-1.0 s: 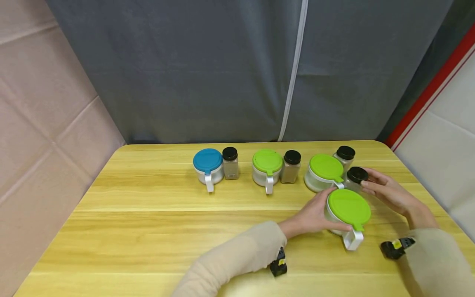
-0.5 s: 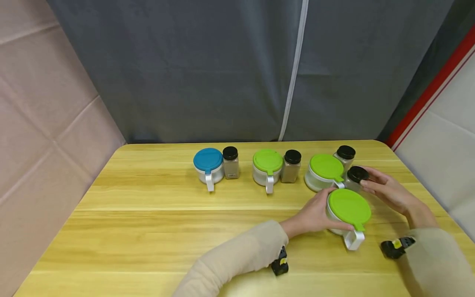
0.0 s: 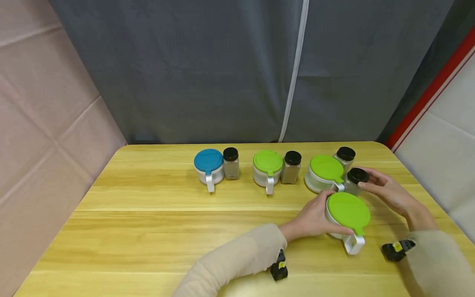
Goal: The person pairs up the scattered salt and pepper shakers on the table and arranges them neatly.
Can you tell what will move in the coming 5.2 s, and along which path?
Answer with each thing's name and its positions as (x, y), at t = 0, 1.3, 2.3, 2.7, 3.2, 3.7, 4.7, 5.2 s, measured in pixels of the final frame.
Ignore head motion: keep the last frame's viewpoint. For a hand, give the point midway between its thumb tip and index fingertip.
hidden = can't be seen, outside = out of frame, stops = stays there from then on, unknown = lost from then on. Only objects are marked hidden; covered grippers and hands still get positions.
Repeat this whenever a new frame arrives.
white seasoning pot with green lid: (347, 217) (340, 233) (313, 237) (299, 236) (282, 232) (265, 224) (232, 217) (216, 213)
glass shaker with black cap: (355, 182) (360, 187) (355, 200) (345, 204) (333, 208) (321, 210) (281, 210) (259, 206)
left hand: (345, 210) (339, 228) (310, 233) (296, 232) (280, 228) (263, 221) (228, 213) (211, 210)
right hand: (359, 178) (370, 176) (367, 191) (356, 195) (341, 199) (327, 201) (283, 201) (259, 196)

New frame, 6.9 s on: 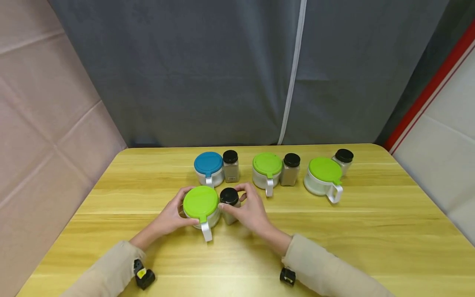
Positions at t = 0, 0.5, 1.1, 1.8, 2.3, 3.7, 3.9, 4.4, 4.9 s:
left hand: (197, 204) (194, 203) (193, 203) (191, 194) (197, 187) (253, 216) (258, 221) (275, 225) (281, 221)
right hand: (227, 198) (224, 203) (222, 204) (230, 203) (251, 199) (299, 192) (304, 194) (316, 195) (332, 194)

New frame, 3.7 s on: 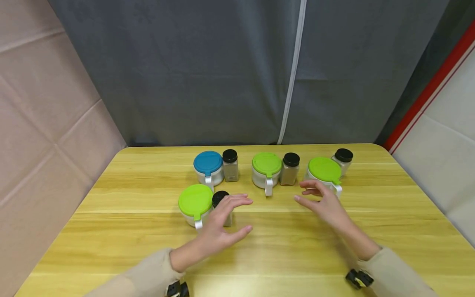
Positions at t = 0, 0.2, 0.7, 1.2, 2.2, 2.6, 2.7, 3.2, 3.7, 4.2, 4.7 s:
left hand: (252, 215) (257, 220) (274, 225) (280, 220) (297, 213) (304, 204) (306, 202) (311, 192) (316, 186) (317, 180) (319, 173)
right hand: (299, 192) (303, 193) (315, 195) (331, 194) (368, 184) (370, 177) (369, 175) (366, 166) (361, 159) (354, 157) (352, 156)

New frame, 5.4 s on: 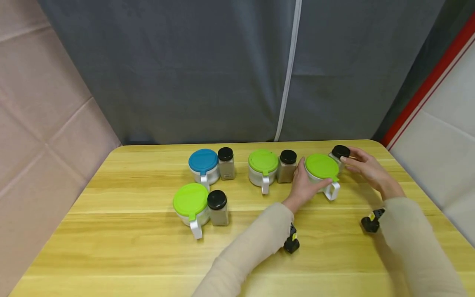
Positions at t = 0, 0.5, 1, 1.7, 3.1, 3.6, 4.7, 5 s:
white seasoning pot with green lid: (320, 173) (322, 173) (323, 177) (322, 180) (306, 211) (296, 218) (275, 222) (274, 222)
glass shaker with black cap: (338, 158) (338, 159) (338, 159) (341, 163) (338, 186) (332, 195) (312, 207) (309, 209)
left hand: (318, 168) (321, 169) (324, 172) (324, 175) (306, 208) (295, 215) (273, 218) (272, 217)
right hand: (346, 153) (344, 153) (344, 152) (351, 154) (349, 177) (342, 187) (320, 199) (314, 201)

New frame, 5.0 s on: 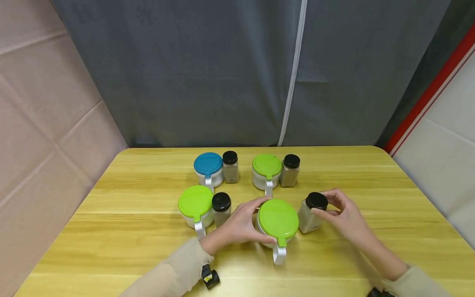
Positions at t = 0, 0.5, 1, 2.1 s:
glass shaker with black cap: (312, 212) (305, 214) (301, 213) hidden
right hand: (317, 205) (309, 206) (303, 205) unknown

